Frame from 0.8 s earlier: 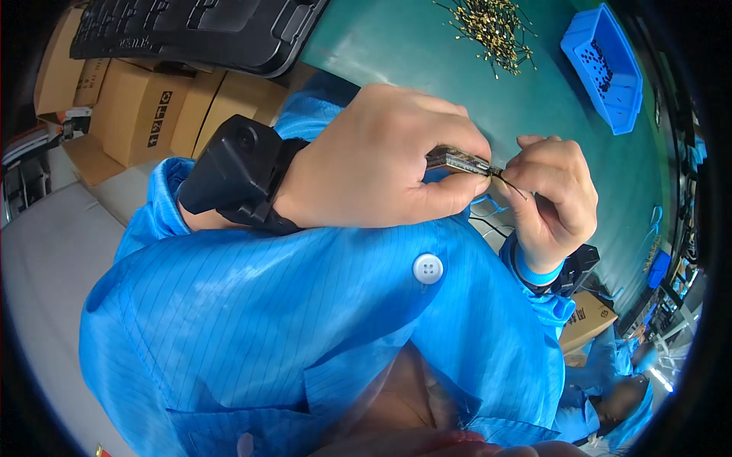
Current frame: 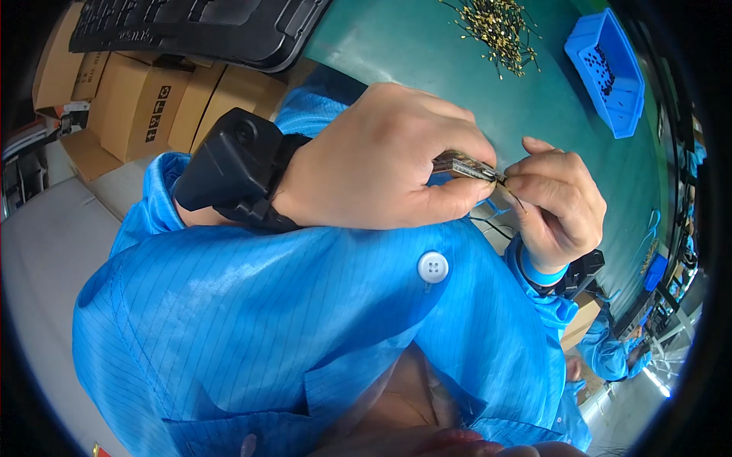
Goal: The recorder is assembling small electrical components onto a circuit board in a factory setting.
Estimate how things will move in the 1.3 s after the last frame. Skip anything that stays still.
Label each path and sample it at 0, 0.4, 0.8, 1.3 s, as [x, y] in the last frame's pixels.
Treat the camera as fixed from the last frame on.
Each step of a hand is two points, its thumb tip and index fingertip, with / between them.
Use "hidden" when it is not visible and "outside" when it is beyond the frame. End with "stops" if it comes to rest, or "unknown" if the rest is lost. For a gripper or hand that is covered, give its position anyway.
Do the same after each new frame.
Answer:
small circuit board: [463, 167] [462, 166] [455, 173] [449, 146]
thin black wire with gold connector: [511, 192] [509, 192] [504, 196] [503, 168]
right hand: [498, 199]/[513, 181] [495, 194]/[511, 182] [492, 198]/[505, 187] [489, 173]/[494, 160]

